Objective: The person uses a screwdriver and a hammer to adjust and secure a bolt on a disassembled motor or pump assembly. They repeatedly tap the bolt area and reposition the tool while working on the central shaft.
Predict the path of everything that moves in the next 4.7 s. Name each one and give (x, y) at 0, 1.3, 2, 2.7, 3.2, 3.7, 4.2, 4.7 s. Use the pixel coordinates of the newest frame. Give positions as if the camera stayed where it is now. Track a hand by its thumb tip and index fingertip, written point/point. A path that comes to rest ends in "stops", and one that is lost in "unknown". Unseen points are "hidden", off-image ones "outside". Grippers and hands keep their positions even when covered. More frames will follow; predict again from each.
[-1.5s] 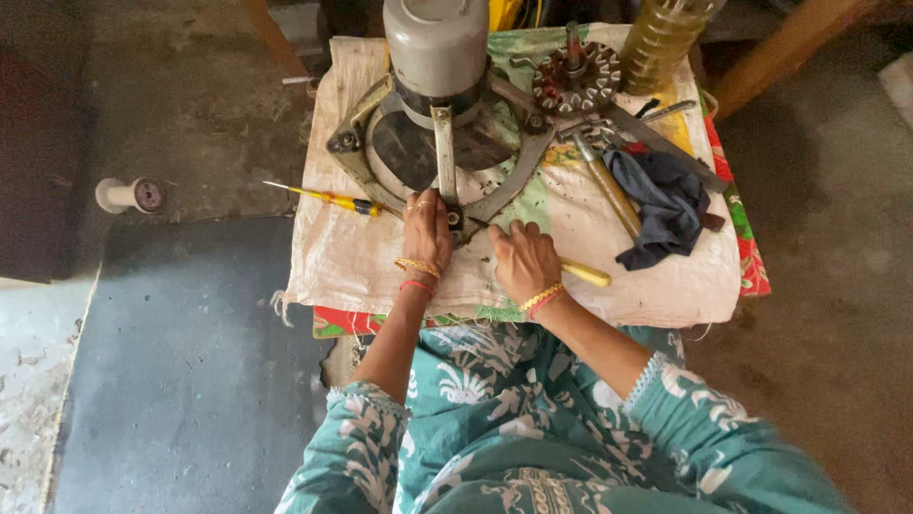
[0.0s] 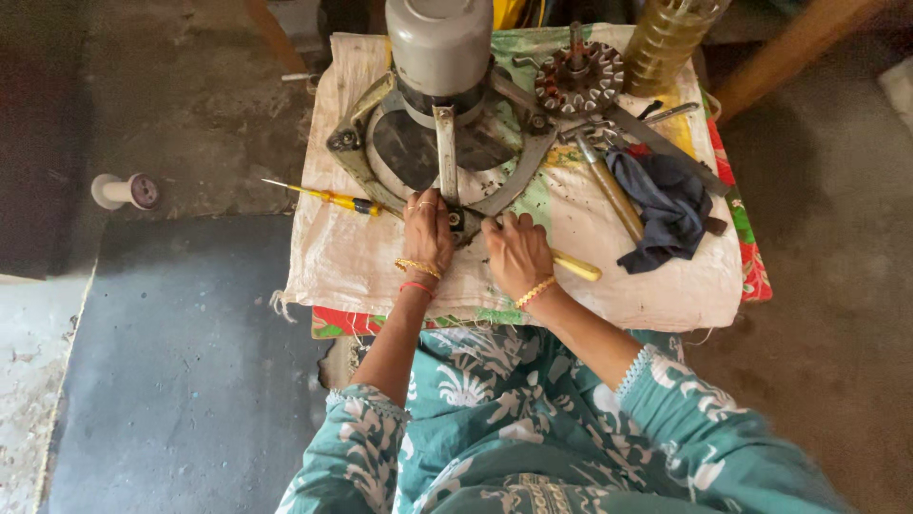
knife with yellow handle: (535, 247) (536, 265) (530, 265) (534, 263) (539, 249) (534, 246) (532, 256) (537, 240)

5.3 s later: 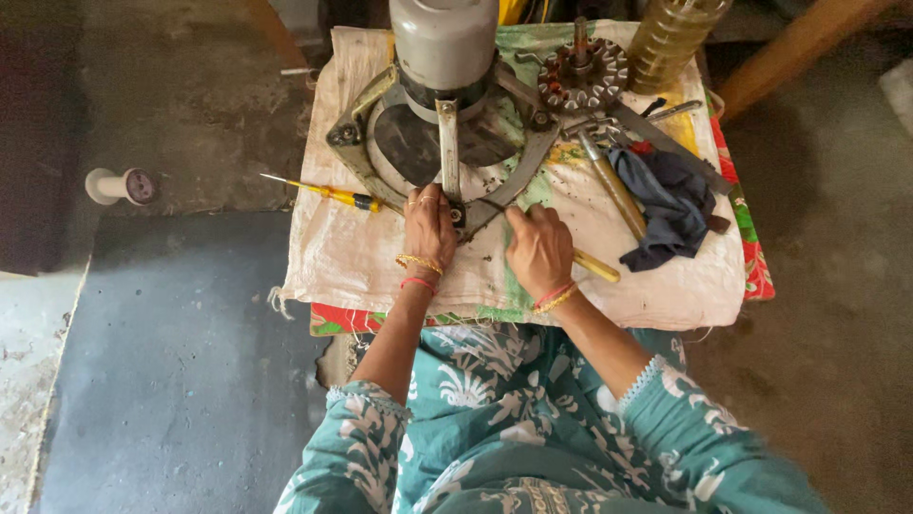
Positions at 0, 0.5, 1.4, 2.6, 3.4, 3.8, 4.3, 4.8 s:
knife with yellow handle: (549, 240) (544, 247) (547, 226) (544, 168) (571, 197) (574, 189) (563, 231) (569, 230)
right hand: (519, 235)/(513, 222) (512, 251)/(504, 225) (521, 221)/(511, 208) (499, 184)/(504, 192) (534, 197)/(520, 194) (535, 191)/(526, 187) (547, 220)/(535, 200) (543, 220)/(539, 207)

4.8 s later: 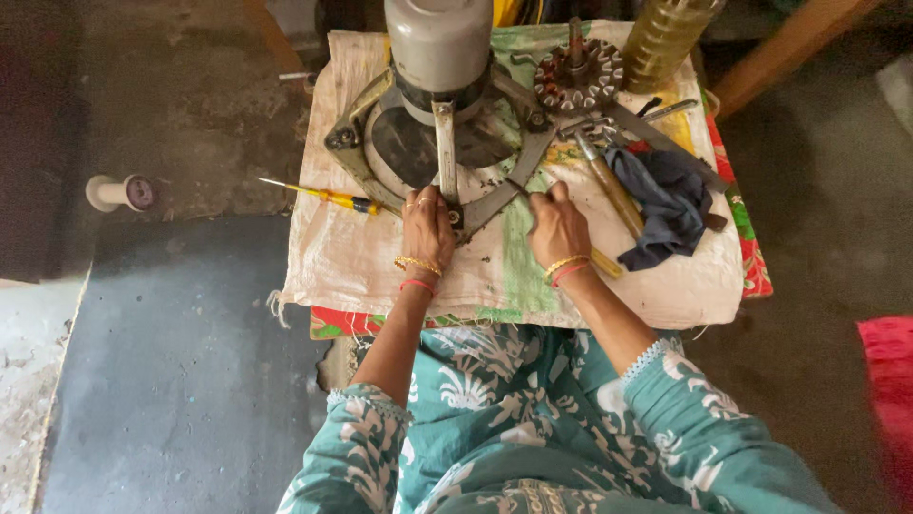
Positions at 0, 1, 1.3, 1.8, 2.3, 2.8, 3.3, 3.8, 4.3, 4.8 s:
knife with yellow handle: (565, 228) (588, 221) stops
dark blue cloth rag: (666, 204) (645, 176) (574, 211) (575, 211) (611, 217) (586, 212) (580, 221) (617, 214) (623, 198) (618, 213)
right hand: (539, 219)/(534, 206) (628, 129)/(638, 127) (478, 215)/(474, 208) (482, 231)/(472, 215) (537, 180)/(527, 158) (504, 189)/(493, 177) (484, 229)/(472, 206) (537, 182)/(523, 172) (576, 138)/(577, 121) (546, 176)/(534, 151)

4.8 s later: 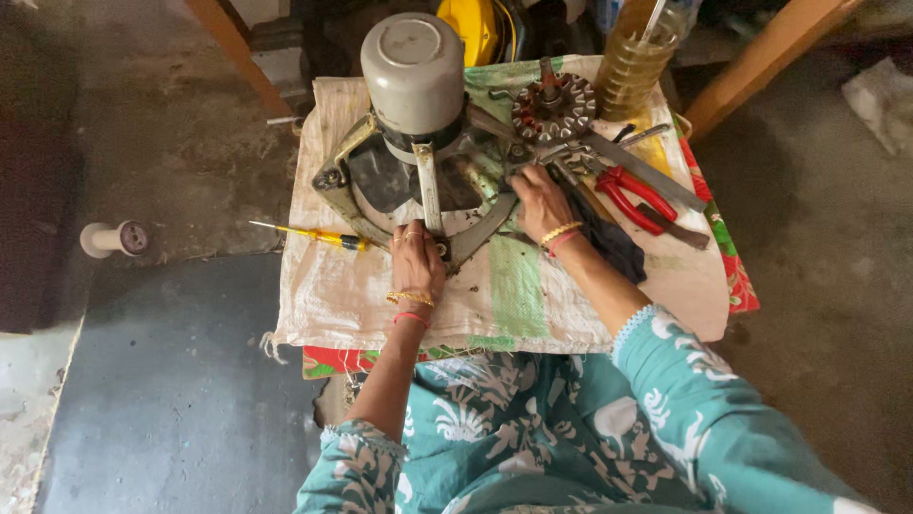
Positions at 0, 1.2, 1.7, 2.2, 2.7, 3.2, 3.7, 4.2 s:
dark blue cloth rag: (599, 236) (603, 235) (589, 223) (585, 239) (582, 256) (575, 251) (576, 255) (571, 246)
right hand: (528, 201)/(514, 179) (523, 196)/(524, 165) (528, 180)/(515, 164) (507, 234)/(491, 223) (497, 231)/(486, 211) (481, 241)/(471, 231) (487, 239)/(475, 229) (560, 216)/(538, 210)

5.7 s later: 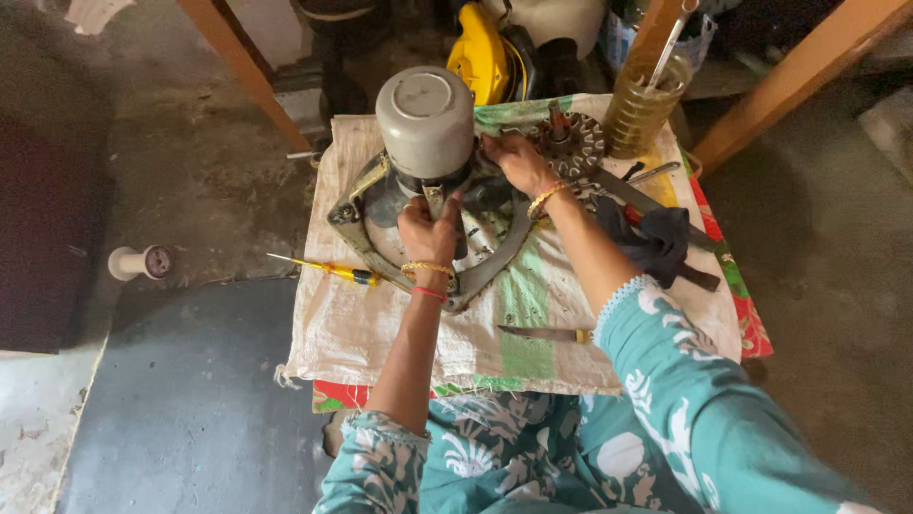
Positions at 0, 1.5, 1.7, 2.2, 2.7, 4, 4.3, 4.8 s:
knife with yellow handle: (569, 336) (569, 336) (569, 336) (569, 336) (578, 297) (569, 291) (557, 300) (557, 298)
left hand: (457, 191)/(439, 218) (380, 147)/(381, 183) (389, 149)/(383, 185) (385, 152)/(384, 180) (463, 278)/(435, 253) (482, 289)/(454, 268) stops
right hand: (487, 141)/(485, 148) (450, 194)/(449, 205) (453, 196)/(451, 211) (519, 227)/(514, 223) (549, 295)/(553, 285) (523, 301)/(518, 281) (517, 304)/(514, 277) (515, 303)/(513, 280)

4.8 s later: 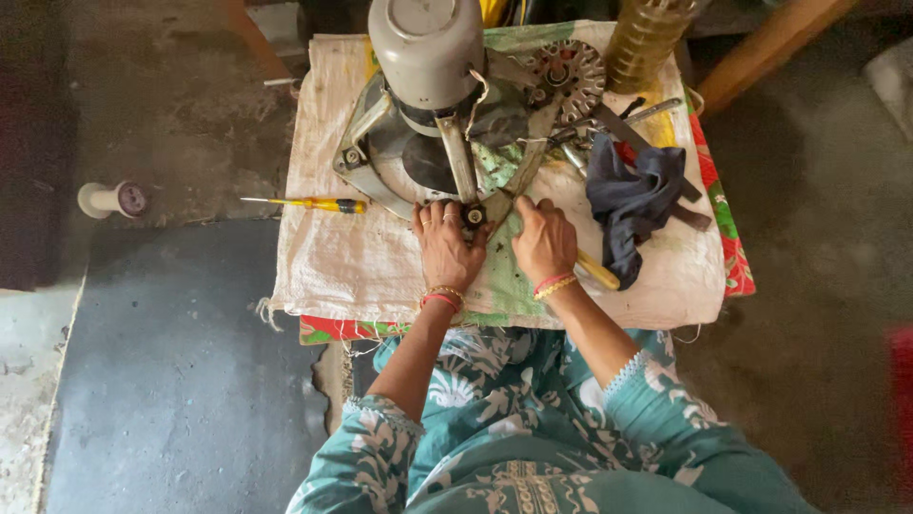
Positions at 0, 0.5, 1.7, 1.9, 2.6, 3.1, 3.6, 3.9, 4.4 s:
knife with yellow handle: (558, 240) (556, 260) (570, 237) (553, 248) (555, 247) (577, 220) stops
right hand: (519, 240)/(518, 216) (528, 236)/(520, 212) (526, 234)/(521, 214) (527, 227)/(520, 200) (533, 215)/(527, 206) (540, 216)/(533, 195) stops

